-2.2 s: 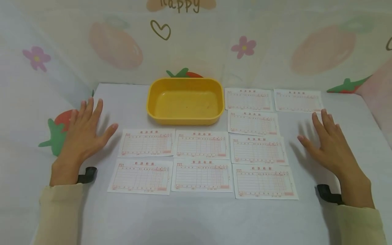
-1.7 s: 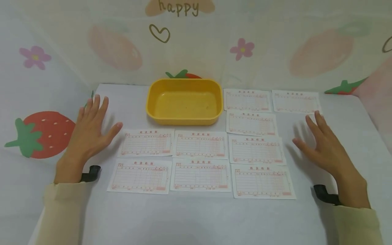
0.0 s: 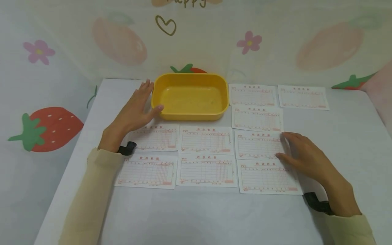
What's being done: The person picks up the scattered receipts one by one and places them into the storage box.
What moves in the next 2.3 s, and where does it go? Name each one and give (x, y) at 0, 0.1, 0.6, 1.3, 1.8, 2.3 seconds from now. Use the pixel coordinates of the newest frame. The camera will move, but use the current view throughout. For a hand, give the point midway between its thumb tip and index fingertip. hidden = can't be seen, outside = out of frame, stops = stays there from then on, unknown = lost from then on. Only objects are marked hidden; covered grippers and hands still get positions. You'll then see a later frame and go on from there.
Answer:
white receipt with red print: (262, 144) (262, 144) (262, 145) (262, 146) (267, 134) (260, 123)
right hand: (271, 145) (271, 145) (272, 144) (274, 142) (279, 134) (276, 125)

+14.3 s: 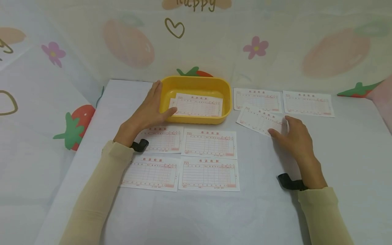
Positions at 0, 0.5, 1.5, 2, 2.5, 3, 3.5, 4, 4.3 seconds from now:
white receipt with red print: (263, 122) (262, 121) (261, 122) (262, 120) (261, 120) (261, 118) (266, 106) (236, 99) hidden
right hand: (271, 125) (270, 123) (272, 122) (274, 123) (275, 121) (276, 121) (281, 112) (252, 99) unknown

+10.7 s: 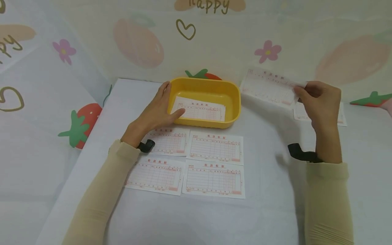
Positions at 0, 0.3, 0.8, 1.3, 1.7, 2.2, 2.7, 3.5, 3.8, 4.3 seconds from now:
white receipt with red print: (272, 88) (271, 81) (234, 99) (217, 98) (202, 101) (199, 105) stops
right hand: (286, 91) (285, 88) (252, 98) (234, 93) (220, 93) (221, 89) (248, 91) (305, 97) (312, 104) (317, 109)

